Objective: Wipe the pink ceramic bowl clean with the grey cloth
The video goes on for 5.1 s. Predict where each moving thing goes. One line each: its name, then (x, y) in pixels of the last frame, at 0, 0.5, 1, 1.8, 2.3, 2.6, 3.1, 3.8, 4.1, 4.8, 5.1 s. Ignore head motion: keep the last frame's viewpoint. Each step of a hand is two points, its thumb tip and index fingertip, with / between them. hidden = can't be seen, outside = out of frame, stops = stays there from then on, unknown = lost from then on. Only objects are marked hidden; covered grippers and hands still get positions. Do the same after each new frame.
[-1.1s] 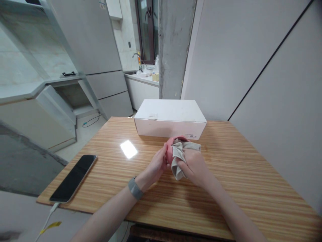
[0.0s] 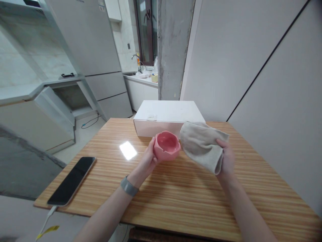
pink ceramic bowl: (167, 147) (170, 155) (174, 161) (181, 165) (175, 154) (180, 162) (176, 155) (177, 162) (178, 159) (178, 159) (179, 166)
grey cloth: (202, 145) (191, 144) (188, 148) (187, 145) (189, 145) (189, 145) (189, 144) (189, 149) (188, 146) (188, 145) (184, 146)
left hand: (156, 138)/(164, 137) (159, 140)/(170, 142) (164, 143)/(173, 148) (168, 148)/(177, 158) (166, 146)/(173, 144) (166, 147)/(178, 157) (165, 146)/(174, 146) (165, 145)/(176, 154) (167, 147)/(177, 151) (163, 144)/(175, 159) (167, 151)/(175, 157)
right hand: (212, 138)/(206, 136) (194, 139)/(186, 138) (187, 141)/(179, 144) (190, 141)/(187, 147) (190, 142)/(185, 141) (191, 141)/(185, 143) (190, 141)/(185, 141) (191, 143)/(183, 149) (192, 141)/(183, 143) (192, 141)/(184, 142) (190, 142)/(185, 146)

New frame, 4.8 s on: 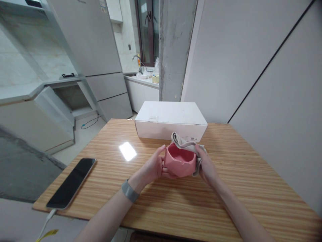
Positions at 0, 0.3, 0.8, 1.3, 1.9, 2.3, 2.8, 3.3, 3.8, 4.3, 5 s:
pink ceramic bowl: (180, 161) (181, 169) (178, 160) (178, 163) (181, 169) (177, 156) (182, 164) (176, 154) (183, 168) (176, 155) (179, 165)
grey cloth: (190, 147) (186, 149) (190, 147) (187, 148) (184, 149) (189, 145) (189, 146) (189, 145) (186, 146) stops
left hand: (165, 146)/(177, 161) (169, 153)/(177, 160) (167, 149)/(178, 155) (168, 149)/(175, 150) (170, 153)/(178, 161) (170, 153)/(176, 152) (170, 152)/(178, 157) (171, 151)/(176, 149) (170, 152)/(178, 157) (169, 150)/(173, 149) (169, 153)/(173, 157)
right hand: (194, 143)/(186, 144) (193, 145)/(187, 148) (193, 145)/(184, 145) (191, 146)/(181, 146) (192, 146)/(183, 151) (194, 145)/(185, 143) (194, 143)/(185, 146) (193, 145)/(184, 141) (193, 143)/(186, 147) (193, 147)/(185, 140) (193, 145)/(182, 146)

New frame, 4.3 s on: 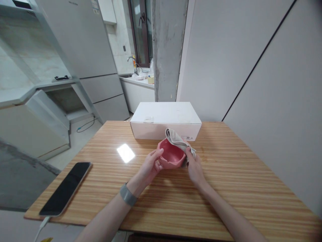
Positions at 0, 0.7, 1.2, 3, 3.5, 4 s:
pink ceramic bowl: (172, 155) (174, 164) (175, 159) (174, 156) (177, 163) (174, 157)
left hand: (164, 150)/(168, 149) (165, 152)/(169, 157) (165, 150)/(172, 152) (165, 153)/(171, 152) (165, 154)/(170, 158) (174, 165)/(167, 142)
right hand: (187, 145)/(180, 139) (188, 144)/(177, 146) (190, 144)/(179, 142) (186, 145)/(179, 144) unknown

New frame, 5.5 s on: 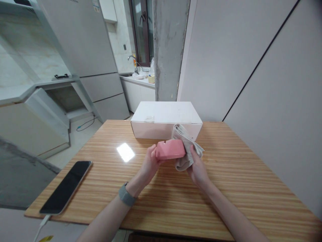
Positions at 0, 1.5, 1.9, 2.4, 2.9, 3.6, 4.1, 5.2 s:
pink ceramic bowl: (171, 150) (176, 155) (170, 151) (178, 152) (173, 155) (178, 153) (171, 154) (179, 160)
left hand: (158, 144)/(169, 144) (171, 157)/(166, 138) (166, 150)/(161, 139) (167, 150)/(165, 139) (167, 157)/(165, 140) (169, 153)/(164, 138) (169, 156)/(163, 141) (172, 160)/(171, 142)

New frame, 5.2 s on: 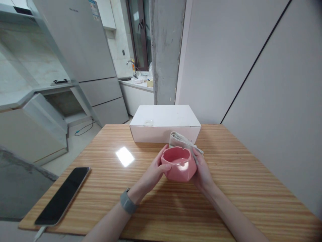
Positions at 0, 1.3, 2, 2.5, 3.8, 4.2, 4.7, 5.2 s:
pink ceramic bowl: (179, 164) (175, 162) (178, 156) (172, 155) (167, 155) (176, 157) (176, 158) (171, 159)
grey cloth: (185, 144) (186, 149) (190, 146) (187, 152) (184, 151) (189, 146) (193, 148) (186, 150)
left hand: (171, 165)/(170, 146) (170, 164)/(168, 146) (170, 158)/(165, 144) (167, 155)/(163, 145) (171, 159)/(157, 146) (173, 162)/(163, 142) (171, 163)/(164, 145) (162, 153)/(171, 152)
right hand: (191, 147)/(183, 147) (189, 147)/(180, 147) (193, 146)/(182, 145) (190, 146)/(180, 146) (185, 153)/(181, 147) (192, 146)/(183, 143) (200, 146)/(193, 144) (189, 150)/(181, 146)

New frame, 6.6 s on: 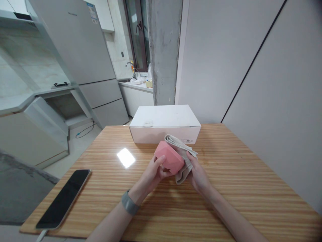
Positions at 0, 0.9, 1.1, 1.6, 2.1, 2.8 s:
left hand: (165, 155)/(169, 150) (165, 155)/(166, 149) (169, 159)/(166, 150) (163, 153)/(161, 146) (173, 164)/(164, 145) (170, 159)/(165, 147)

